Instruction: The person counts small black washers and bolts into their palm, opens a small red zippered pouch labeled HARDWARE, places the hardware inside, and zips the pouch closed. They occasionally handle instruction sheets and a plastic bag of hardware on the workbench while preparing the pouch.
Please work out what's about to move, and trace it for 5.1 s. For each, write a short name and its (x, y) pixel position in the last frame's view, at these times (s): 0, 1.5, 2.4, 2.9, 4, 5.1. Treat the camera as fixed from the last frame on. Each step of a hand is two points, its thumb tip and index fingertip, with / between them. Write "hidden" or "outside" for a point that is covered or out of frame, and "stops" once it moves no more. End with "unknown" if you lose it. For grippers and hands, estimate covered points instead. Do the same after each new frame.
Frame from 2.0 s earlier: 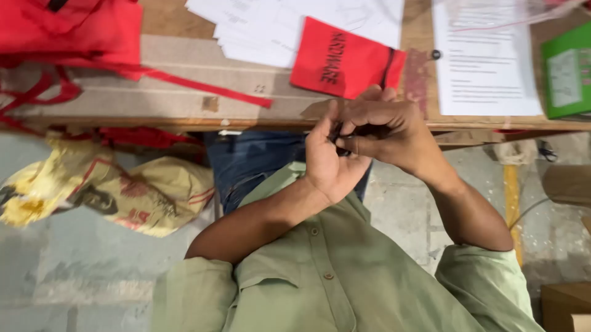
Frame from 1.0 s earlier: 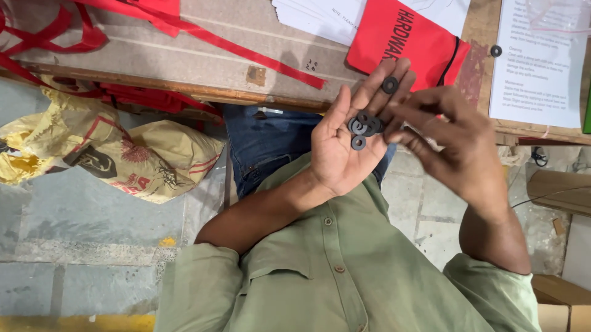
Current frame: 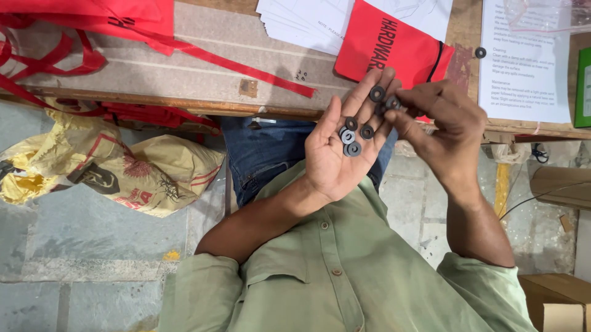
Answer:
bunch of small black washers: (363, 125) (355, 141) (367, 119) (353, 139) (368, 120) (385, 117)
left hand: (333, 96)/(377, 70) (335, 97)/(380, 77) (332, 95)/(379, 72) (333, 96)/(381, 76) (336, 100)/(374, 81) (349, 94)/(397, 77)
right hand: (389, 119)/(399, 95) (369, 144)/(353, 116) (370, 149)/(378, 123) (360, 149)/(350, 117) outside (384, 150)/(383, 120)

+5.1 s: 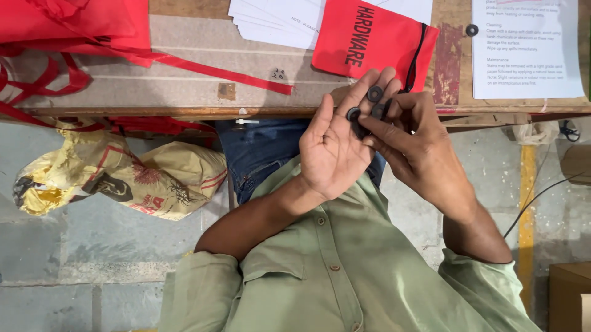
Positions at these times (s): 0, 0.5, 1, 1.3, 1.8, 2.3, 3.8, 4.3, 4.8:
bunch of small black washers: (367, 114) (363, 117) (368, 117) (378, 117) (390, 123) (385, 149) (409, 100) (388, 113) (369, 105)
small red HARDWARE zip pouch: (374, 41) (374, 41) (374, 41) (374, 41) (374, 41) (374, 41) (359, 56) (351, 69) (347, 72)
left hand: (326, 94)/(376, 72) (322, 96)/(371, 71) (327, 95)/(375, 74) (336, 95)/(384, 72) (374, 102)/(417, 108) (394, 87)/(424, 83) (362, 62)/(368, 42) (354, 80)/(360, 61) (356, 85)/(365, 59)
right hand: (370, 147)/(363, 118) (393, 131)/(395, 114) (459, 130)/(447, 96) (451, 126)/(418, 93) (432, 122)/(403, 99) (415, 123)/(390, 112) (447, 78)/(406, 72) (422, 94)/(388, 90) (403, 83)/(366, 83)

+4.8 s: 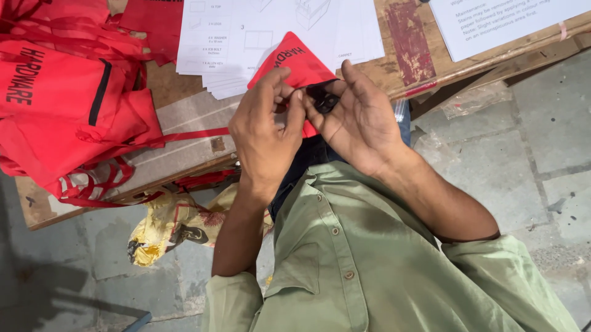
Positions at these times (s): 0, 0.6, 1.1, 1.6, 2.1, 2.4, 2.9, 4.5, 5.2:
small red HARDWARE zip pouch: (295, 78) (277, 72) (279, 74) (274, 80) (207, 81) (190, 100) (228, 105) (242, 89) (239, 90)
left hand: (296, 94)/(286, 70) (288, 83)/(279, 75) (261, 82)/(248, 77) (250, 80)/(235, 79) (161, 59)/(148, 68) (149, 88)/(137, 86) (230, 101)/(216, 95) (271, 94)/(263, 83) (273, 103)/(266, 86)
right hand: (349, 63)/(310, 83) (332, 1)/(257, 43) (291, 129)/(275, 95) unknown

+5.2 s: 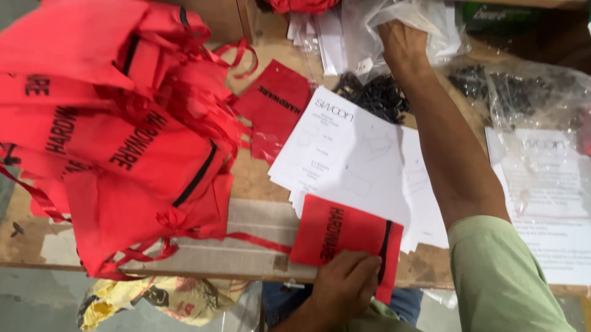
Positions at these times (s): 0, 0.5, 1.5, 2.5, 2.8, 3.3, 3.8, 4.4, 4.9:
clear plastic packet with white insert: hidden hidden (431, 140) (396, 280) (402, 280) (398, 284) (404, 278) outside (454, 278)
clear plastic packet with white insert: hidden hidden (447, 130) (443, 262) (437, 276) (575, 306) hidden hidden hidden
left hand: (373, 272)/(377, 260) (370, 265)/(373, 255) (388, 269)/(370, 221) (389, 304)/(374, 264) (384, 296)/(370, 244) (388, 311)/(336, 258) (370, 283)/(375, 257) outside/(415, 326) (375, 250)/(372, 238)
right hand: (388, 39)/(381, 27) (396, 47)/(395, 42) (481, 129)/(479, 138) (475, 306)/(467, 299) (452, 315)/(446, 305) (519, 324)/(537, 330) outside/(404, 316) outside/(420, 323) (448, 287)/(444, 259)

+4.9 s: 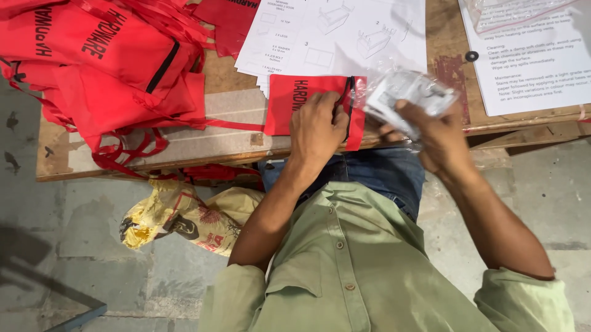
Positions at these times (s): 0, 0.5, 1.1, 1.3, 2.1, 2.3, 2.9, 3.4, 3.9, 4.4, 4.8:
small red HARDWARE zip pouch: (315, 107) (311, 112) (313, 107) (302, 108) (309, 109) (300, 111) (302, 110) (318, 122) (322, 121) (326, 123) (326, 124)
clear plastic packet with white insert: (406, 103) (368, 133) (379, 120) (371, 127) (365, 127) (357, 123) (356, 118) (358, 125) (360, 133) (356, 120) (351, 120)
left hand: (340, 109)/(335, 99) (344, 103)/(342, 96) (348, 135)/(341, 121) (348, 127)/(331, 108) (346, 144)/(336, 124) (351, 141)/(345, 125) (342, 117)/(340, 108) (348, 119)/(347, 110) (350, 133)/(331, 88) (354, 120)/(343, 109) (343, 117)/(337, 115)
right hand: (399, 109)/(396, 91) (361, 139)/(352, 121) (365, 114)/(359, 117) (369, 115)/(354, 116) (365, 117)/(356, 117) (356, 116)/(351, 119) (362, 118)/(361, 116) (350, 127)/(352, 124) (355, 159)/(353, 105) (355, 170)/(349, 144) (353, 173)/(351, 123)

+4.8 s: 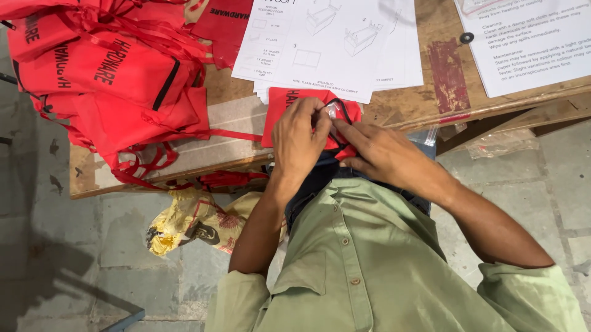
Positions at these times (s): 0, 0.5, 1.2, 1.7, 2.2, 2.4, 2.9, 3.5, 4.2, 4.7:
small red HARDWARE zip pouch: (311, 120) (320, 71) (314, 77) (310, 91) (315, 109) (315, 107) (314, 106) (317, 105) (328, 146) (328, 146)
clear plastic packet with white insert: (333, 113) (331, 103) (329, 89) hidden hidden hidden hidden hidden hidden hidden
Swoon assembly diagram sheet: (328, 35) (328, 35) (328, 35) (328, 35) (328, 35) (328, 35) (299, 38) (294, 33) (256, 50) (273, 57)
left hand: (326, 111)/(319, 110) (331, 75)/(322, 71) (317, 74)/(315, 64) (329, 99)/(328, 95) (348, 122)/(343, 114) (347, 119)/(342, 111) (347, 110)/(344, 106) (349, 108)/(346, 105) (283, 106)/(272, 92) (286, 107)/(278, 91)
right hand: (343, 166)/(334, 116) (318, 125)/(333, 76) (325, 132)/(327, 85) (358, 108)/(363, 85) (358, 24)/outside (357, 23)/outside (351, 17)/outside (360, 2)/outside (444, 54)/(452, 38) (521, 55)/(574, 46)

